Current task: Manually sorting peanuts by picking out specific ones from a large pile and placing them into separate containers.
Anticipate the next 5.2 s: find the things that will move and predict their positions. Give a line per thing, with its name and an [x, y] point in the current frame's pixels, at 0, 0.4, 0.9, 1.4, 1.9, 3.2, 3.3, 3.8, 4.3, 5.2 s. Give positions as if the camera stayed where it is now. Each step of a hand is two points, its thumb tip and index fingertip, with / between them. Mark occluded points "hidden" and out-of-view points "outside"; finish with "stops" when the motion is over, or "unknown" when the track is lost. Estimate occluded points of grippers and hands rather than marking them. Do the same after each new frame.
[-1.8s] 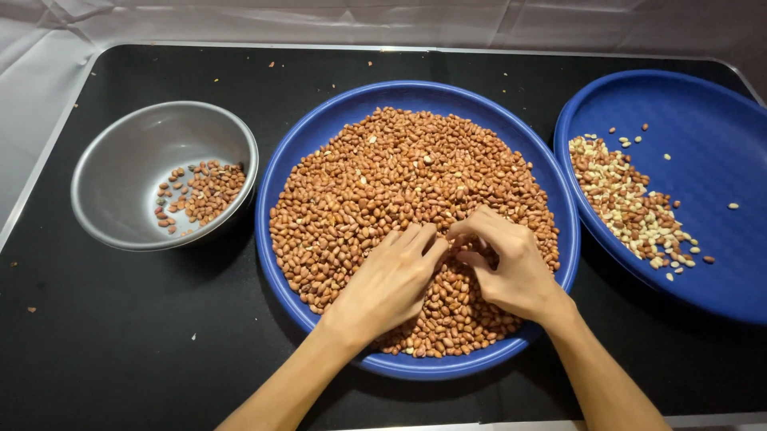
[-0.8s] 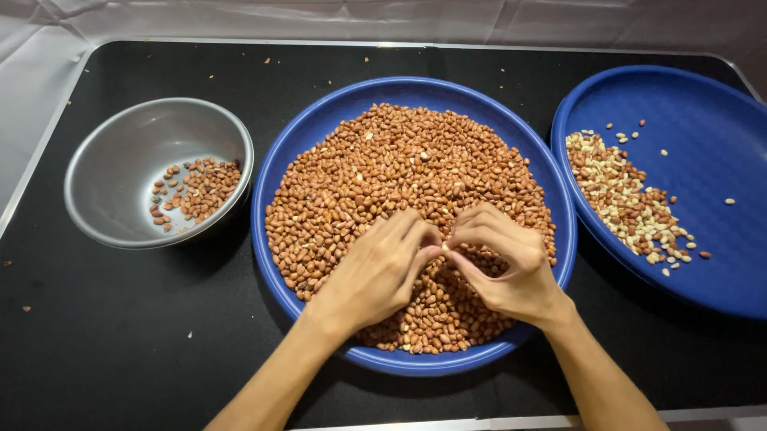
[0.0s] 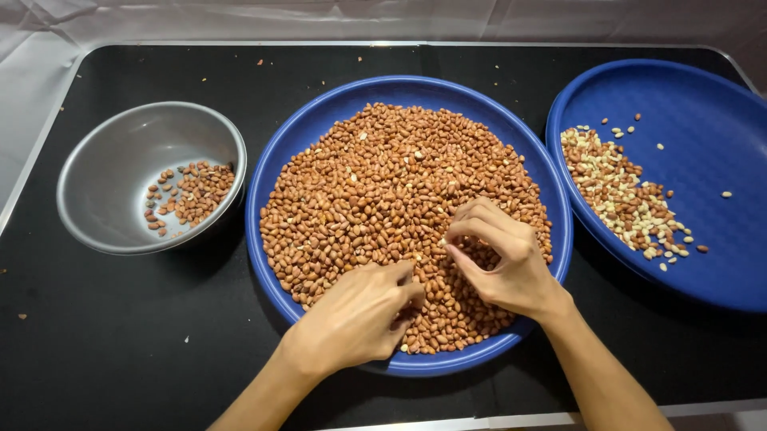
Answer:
left hand: [403, 314]/[406, 312] [424, 315]/[406, 308] [427, 269]/[441, 258] [428, 266]/[441, 249] [298, 212]/[336, 190] [332, 206]/[316, 210] [329, 200]/[314, 212] [311, 214]/[319, 206] [318, 216]/[321, 213] [406, 248]/[412, 238]
right hand: [444, 245]/[448, 242] [444, 249]/[447, 248] [443, 260]/[425, 260] [437, 263]/[424, 264] [436, 263]/[430, 261] [469, 223]/[472, 223] [525, 187]/[527, 188] [577, 173]/[575, 161] [484, 215]/[475, 208] [463, 225]/[464, 223]

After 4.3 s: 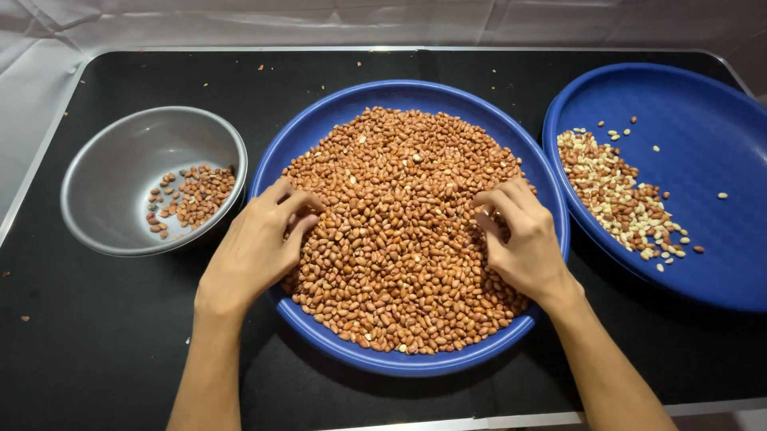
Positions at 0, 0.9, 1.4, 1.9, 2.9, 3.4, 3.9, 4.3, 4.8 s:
left hand: [316, 218]/[320, 215] [403, 249]/[409, 239] [400, 251]/[410, 241] [414, 262]/[431, 233] [356, 248]/[360, 224] [368, 256]/[376, 234] [371, 259]/[387, 233] [366, 252]/[395, 237] [362, 251]/[380, 247]
right hand: [481, 217]/[471, 209] [459, 226]/[461, 224] [546, 173]/[561, 151] [422, 259]/[412, 251] [461, 219]/[453, 220] [456, 224]/[448, 224] [452, 227]/[443, 228] [448, 232]/[439, 232] [544, 174]/[537, 174]

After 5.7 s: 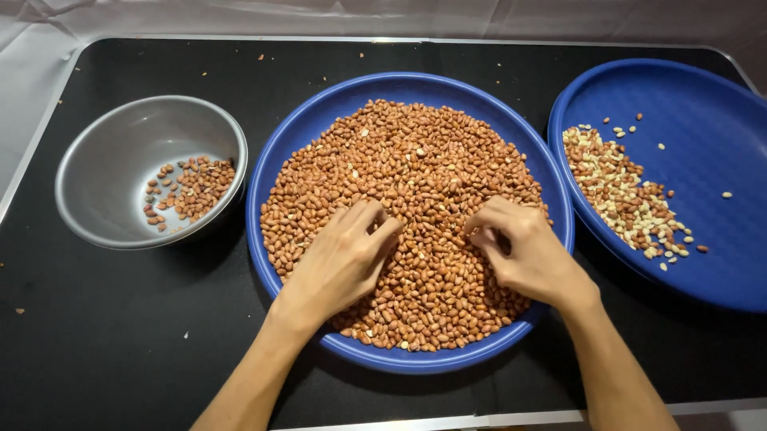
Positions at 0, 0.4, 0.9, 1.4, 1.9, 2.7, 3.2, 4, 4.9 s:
left hand: [387, 243]/[398, 233] [393, 252]/[414, 244] [384, 259]/[415, 237] [379, 259]/[415, 236] [378, 260]/[416, 241] [378, 259]/[411, 239] [414, 257]/[419, 244] [415, 258]/[420, 246] [399, 250]/[413, 241]
right hand: [474, 238]/[467, 239] [464, 248]/[458, 249] [455, 252]/[453, 258] [454, 240]/[449, 246] [446, 261]/[447, 265] [564, 170]/[560, 152] [451, 233]/[447, 235] [450, 245]/[441, 217] [558, 175]/[572, 147]

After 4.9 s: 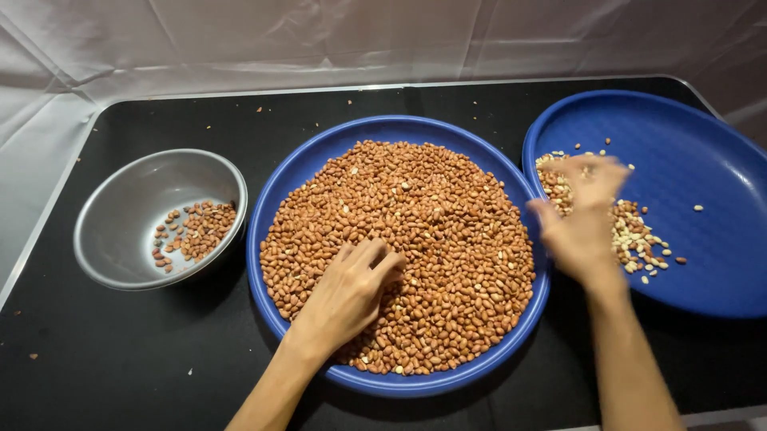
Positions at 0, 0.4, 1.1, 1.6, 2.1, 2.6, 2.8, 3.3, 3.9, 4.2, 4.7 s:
red-skinned peanut: hidden [416, 275] [429, 255] [424, 260] hidden hidden hidden hidden hidden hidden hidden
red-skinned peanut: hidden hidden hidden hidden hidden hidden [412, 274] [431, 257] hidden hidden hidden
left hand: [388, 277]/[400, 267] [400, 282]/[417, 264] [382, 273]/[403, 265] [386, 285]/[398, 270] [391, 284]/[404, 265] [403, 283]/[405, 272] [400, 280]/[410, 268] [403, 296]/[420, 281] [390, 288]/[408, 278] [405, 308]/[407, 293] [401, 307]/[406, 294]
right hand: [528, 199]/[536, 175] [414, 279]/[404, 275] [432, 256]/[430, 253] [427, 260]/[423, 259] [561, 185]/[558, 183] [409, 278]/[403, 272] [412, 278]/[405, 271] [430, 257]/[429, 258] [426, 281]/[428, 284] [424, 298]/[434, 306] [450, 258]/[446, 257]

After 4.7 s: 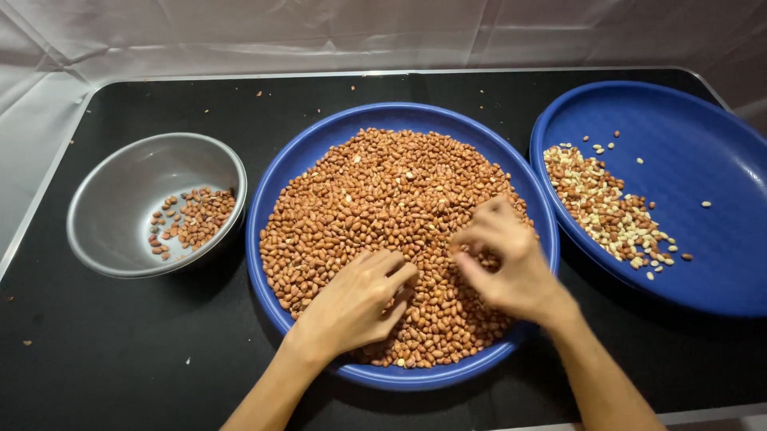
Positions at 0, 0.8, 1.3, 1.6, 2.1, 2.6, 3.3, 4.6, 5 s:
red-skinned peanut: hidden hidden [422, 265] [425, 268] [441, 239] [436, 245] hidden hidden hidden
left hand: [404, 301]/[409, 287] [399, 277]/[412, 264] [400, 275]/[406, 283] [401, 272]/[410, 275] [401, 295]/[409, 282] [401, 295]/[413, 285] [388, 268]/[395, 255] [406, 271]/[409, 272] [395, 258]/[397, 228]
right hand: [455, 251]/[451, 250] [445, 238]/[441, 242] [422, 269]/[414, 264] [422, 273]/[416, 267] [439, 239]/[437, 238] [437, 250]/[436, 245] [553, 184]/[561, 182] [421, 280]/[407, 269] [437, 256]/[429, 253]

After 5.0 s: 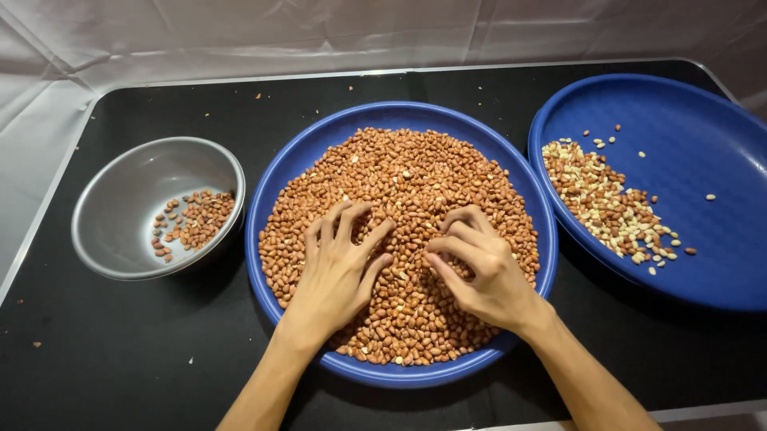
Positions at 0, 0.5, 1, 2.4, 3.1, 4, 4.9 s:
left hand: [389, 258]/[391, 227] [375, 256]/[376, 218] [349, 308]/[368, 215] [372, 186]/[369, 170] [385, 244]/[395, 241] [408, 244]/[430, 230] [399, 239]/[428, 217]
right hand: [430, 255]/[422, 252] [559, 191]/[565, 152] [476, 289]/[446, 205] [444, 175]/[431, 150] [425, 206]/[419, 200] [457, 184]/[444, 184] [442, 177]/[440, 183]

